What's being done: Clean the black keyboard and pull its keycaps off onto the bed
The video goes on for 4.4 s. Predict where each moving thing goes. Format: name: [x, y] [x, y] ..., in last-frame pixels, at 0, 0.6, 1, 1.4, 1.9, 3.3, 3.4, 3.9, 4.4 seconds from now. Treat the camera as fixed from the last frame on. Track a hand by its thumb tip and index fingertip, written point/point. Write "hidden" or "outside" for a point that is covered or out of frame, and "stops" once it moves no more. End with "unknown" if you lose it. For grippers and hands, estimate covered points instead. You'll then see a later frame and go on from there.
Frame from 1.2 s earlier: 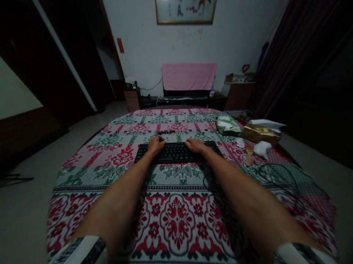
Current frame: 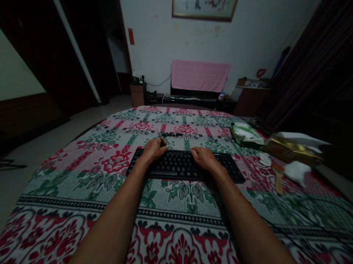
black keyboard: [183, 166] [179, 167] [179, 167] [175, 166] [170, 166] stops
dark keycap prying tool: [162, 142] [163, 143] [167, 143] [165, 143] [164, 142] [173, 145] [172, 145] [170, 143] [166, 141]
left hand: [165, 148]/[165, 145] [165, 149]/[166, 146] [171, 149]/[170, 146] [168, 149]/[168, 146] [170, 148]/[169, 145] [175, 151]/[175, 149] [175, 151]/[175, 148] [174, 150]/[174, 146] [174, 148]/[172, 145]
right hand: [192, 150]/[192, 155] [192, 151]/[191, 157] [209, 150]/[208, 153] [207, 150]/[207, 155] [188, 151]/[185, 152] [185, 154]/[183, 155] [185, 154]/[183, 154] [185, 154]/[183, 154] [181, 153]/[179, 148]

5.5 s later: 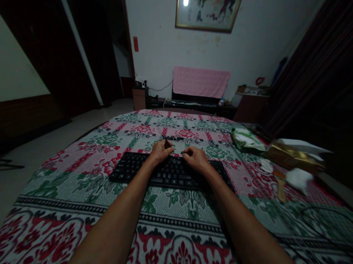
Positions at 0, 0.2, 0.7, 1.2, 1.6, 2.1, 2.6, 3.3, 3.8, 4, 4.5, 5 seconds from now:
dark keycap prying tool: [167, 144] [166, 145] [167, 145] [168, 146] [171, 147] [173, 149] [177, 149] [172, 146] stops
black keycap: [183, 153] [186, 145] [184, 138] stops
left hand: [173, 149]/[171, 146] [173, 150]/[171, 147] [173, 150]/[172, 147] [174, 151]/[172, 148] [177, 154]/[176, 150] [179, 156]/[179, 152] [180, 156]/[181, 154] [179, 153]/[177, 149] stops
right hand: [184, 154]/[183, 153] [188, 147]/[187, 146] [187, 138]/[187, 137] [188, 139]/[187, 140] [192, 153]/[190, 154] [192, 156]/[189, 158] [191, 155]/[190, 159] [191, 155]/[187, 156] [185, 158]/[181, 156] [184, 159]/[181, 157] [185, 158]/[183, 157] [187, 155]/[186, 154]

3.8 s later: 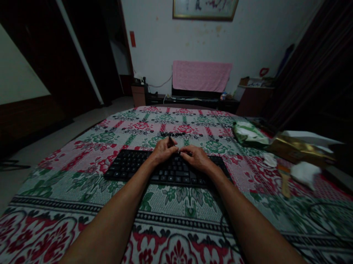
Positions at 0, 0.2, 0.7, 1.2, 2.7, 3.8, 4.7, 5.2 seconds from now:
dark keycap prying tool: [170, 142] [171, 142] [171, 143] [170, 142] [171, 143] [168, 144] [177, 146] [175, 144]
black keycap: [179, 153] [179, 153] [181, 152] [183, 149] [187, 134] stops
left hand: [177, 149]/[176, 145] [178, 149]/[176, 145] [179, 149]/[177, 145] [178, 147]/[176, 144] [178, 149]/[177, 145] [176, 151]/[175, 147] [180, 154]/[181, 151] [179, 151]/[179, 148]
right hand: [182, 154]/[179, 152] [182, 155]/[178, 153] [183, 154]/[181, 153] [185, 150]/[184, 150] [189, 138]/[190, 140] [191, 151]/[192, 157] stops

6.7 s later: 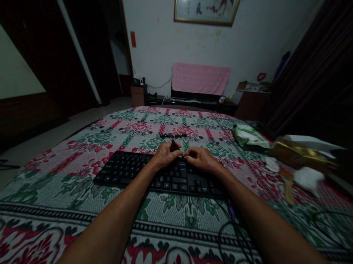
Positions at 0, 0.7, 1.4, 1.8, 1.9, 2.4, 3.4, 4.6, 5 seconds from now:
dark keycap prying tool: [174, 146] [172, 146] [173, 146] [174, 146] [173, 145] [173, 146] [180, 149] [176, 146] [177, 146]
black keycap: [184, 155] [189, 137] stops
left hand: [181, 153]/[180, 148] [180, 151]/[178, 148] [181, 152]/[179, 149] [180, 152]/[179, 149] [180, 152]/[179, 149] [181, 153]/[179, 149] [184, 157]/[185, 154] [183, 153]/[182, 150] [184, 154]/[183, 150]
right hand: [187, 157]/[186, 158] [192, 137]/[192, 139] [191, 135]/[192, 138] [194, 137]/[192, 136] [194, 138]/[191, 135] [195, 149]/[192, 150] [197, 154]/[194, 155] [188, 159]/[185, 158] [189, 159]/[186, 159]

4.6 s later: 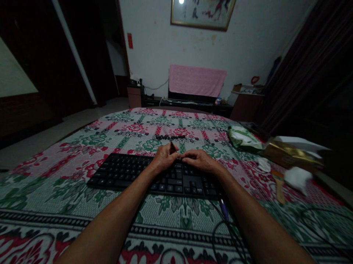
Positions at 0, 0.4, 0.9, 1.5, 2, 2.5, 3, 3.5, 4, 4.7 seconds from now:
black keycap: [181, 158] [182, 157] [186, 153] [188, 137] stops
right hand: [184, 160]/[181, 159] [184, 160]/[182, 161] [188, 153]/[187, 156] [190, 137]/[190, 137] [189, 136]/[189, 136] [191, 136]/[190, 138] [200, 144]/[197, 144] [201, 142]/[198, 142] [199, 145]/[195, 145] [189, 157]/[184, 159]

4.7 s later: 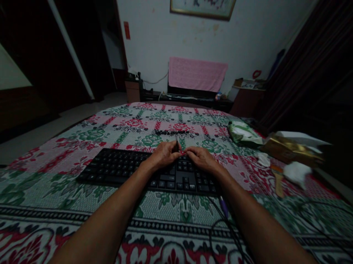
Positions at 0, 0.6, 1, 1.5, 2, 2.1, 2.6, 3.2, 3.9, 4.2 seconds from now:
black keycap: hidden hidden hidden [180, 154] [181, 153] [182, 153] [189, 146] [191, 134] stops
right hand: [189, 153]/[183, 154] [188, 153]/[182, 154] [188, 153]/[182, 154] [184, 157]/[180, 155] [184, 157]/[182, 157] [185, 156]/[183, 157] [191, 148]/[190, 149] [192, 134]/[193, 134] stops

